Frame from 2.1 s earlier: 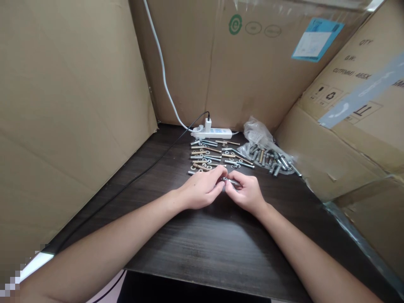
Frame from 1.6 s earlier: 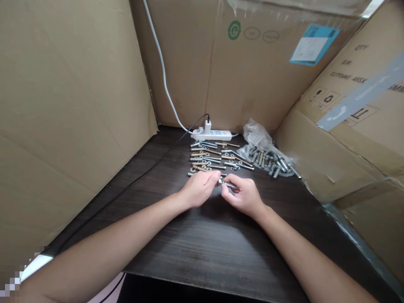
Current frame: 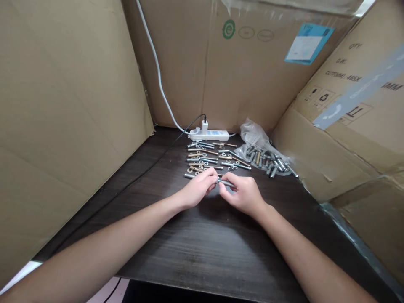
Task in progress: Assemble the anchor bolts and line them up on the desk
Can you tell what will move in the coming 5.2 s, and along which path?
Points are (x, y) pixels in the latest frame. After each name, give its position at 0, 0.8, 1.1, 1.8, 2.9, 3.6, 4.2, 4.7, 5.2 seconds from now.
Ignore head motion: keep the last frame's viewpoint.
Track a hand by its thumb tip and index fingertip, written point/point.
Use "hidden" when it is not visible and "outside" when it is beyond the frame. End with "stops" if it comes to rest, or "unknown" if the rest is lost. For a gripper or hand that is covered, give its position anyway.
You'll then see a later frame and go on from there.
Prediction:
silver anchor bolt: (225, 183) (220, 181) (221, 182) (220, 181) (240, 170) (237, 169) (242, 164) (237, 167) (237, 167)
left hand: (218, 177)/(214, 183) (216, 173)/(212, 188) (218, 178)/(217, 184) (215, 179)/(212, 186) (223, 170)/(219, 171) (229, 168)/(229, 165) (237, 176)/(244, 173) (240, 195)/(241, 194) (239, 198)/(240, 197)
right hand: (221, 185)/(222, 186) (218, 185)/(216, 179) (217, 187)/(217, 180) (224, 187)/(222, 183) (250, 173)/(249, 174) (246, 170)/(241, 169) (249, 167)/(244, 166) (268, 146)/(265, 142) (243, 149)/(242, 143)

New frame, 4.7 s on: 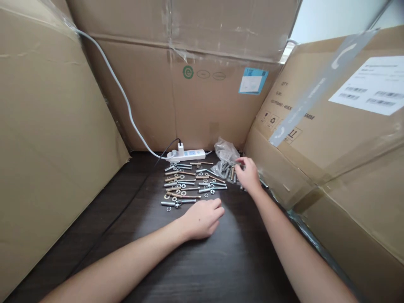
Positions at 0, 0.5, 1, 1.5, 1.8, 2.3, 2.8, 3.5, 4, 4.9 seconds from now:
right hand: (238, 166)/(236, 161) (220, 169)/(219, 162) (227, 169)/(228, 159) (221, 172)/(221, 164) (221, 172)/(221, 164) (222, 172)/(221, 163) (233, 177)/(231, 172) (234, 170)/(236, 164) (229, 172)/(227, 168) (233, 174)/(227, 167)

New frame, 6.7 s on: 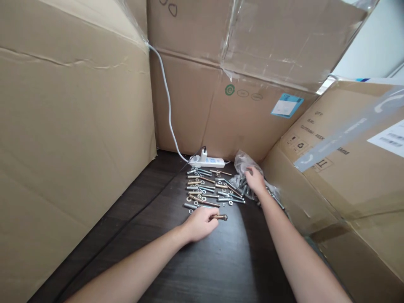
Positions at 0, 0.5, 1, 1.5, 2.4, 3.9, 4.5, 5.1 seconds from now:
gold anchor bolt: (220, 217) (220, 212) (222, 209) (224, 205) (225, 214) (227, 217) stops
clear plastic bag of bolts: (248, 177) (255, 183) stops
left hand: (214, 221)/(211, 223) (218, 217)/(216, 220) (223, 214)/(222, 218) (223, 216)/(223, 213) (225, 219)/(225, 219) (224, 224)/(230, 220) (226, 224)/(223, 224) (222, 224)/(230, 222)
right hand: (246, 172)/(244, 169) (231, 202)/(226, 202) (224, 210)/(223, 211) (228, 207)/(224, 209) (226, 208)/(226, 222) stops

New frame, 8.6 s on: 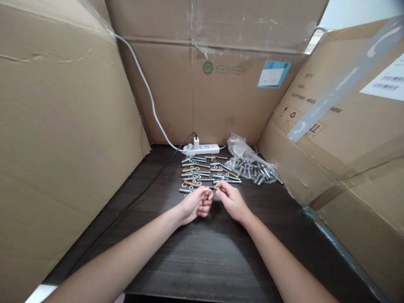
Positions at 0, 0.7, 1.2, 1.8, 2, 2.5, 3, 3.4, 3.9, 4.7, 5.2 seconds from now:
gold anchor bolt: (214, 189) (218, 196) (219, 196) (229, 188) (229, 186) stops
left hand: (210, 190)/(208, 199) (215, 190)/(209, 199) (215, 196)/(212, 198) (220, 189)/(218, 189) (222, 188)/(218, 188) (220, 187)/(218, 186) (227, 198)/(228, 200) (230, 196)/(228, 197) (232, 205)/(232, 204) (216, 207)/(219, 209) (203, 207)/(205, 212)
right hand: (216, 191)/(215, 194) (211, 199)/(212, 197) (239, 186)/(239, 189) (237, 187)/(232, 186) (237, 186)/(232, 185) (235, 185)/(231, 184) (237, 182)/(233, 181) (237, 180)/(233, 180) (237, 179)/(234, 180) (259, 175)/(254, 176) (234, 170)/(237, 177)

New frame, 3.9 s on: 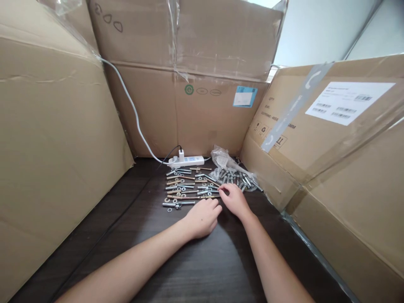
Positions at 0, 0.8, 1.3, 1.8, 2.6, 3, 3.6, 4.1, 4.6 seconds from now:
silver anchor bolt: hidden hidden hidden (227, 178) (188, 208) (187, 210) (193, 209) stops
left hand: (216, 218)/(216, 216) (200, 221)/(203, 223) (187, 222)/(189, 228) (185, 216)/(189, 220) (188, 211)/(189, 213) (186, 206)/(183, 219) (185, 208)/(188, 211) (185, 208)/(187, 207) (186, 209)/(193, 208)
right hand: (221, 191)/(218, 192) (241, 186)/(238, 186) (219, 182)/(222, 188) (224, 176)/(228, 186) (190, 205)/(193, 216) (187, 209)/(186, 216) (188, 210)/(189, 212) (189, 213)/(191, 213) (191, 213)/(191, 212)

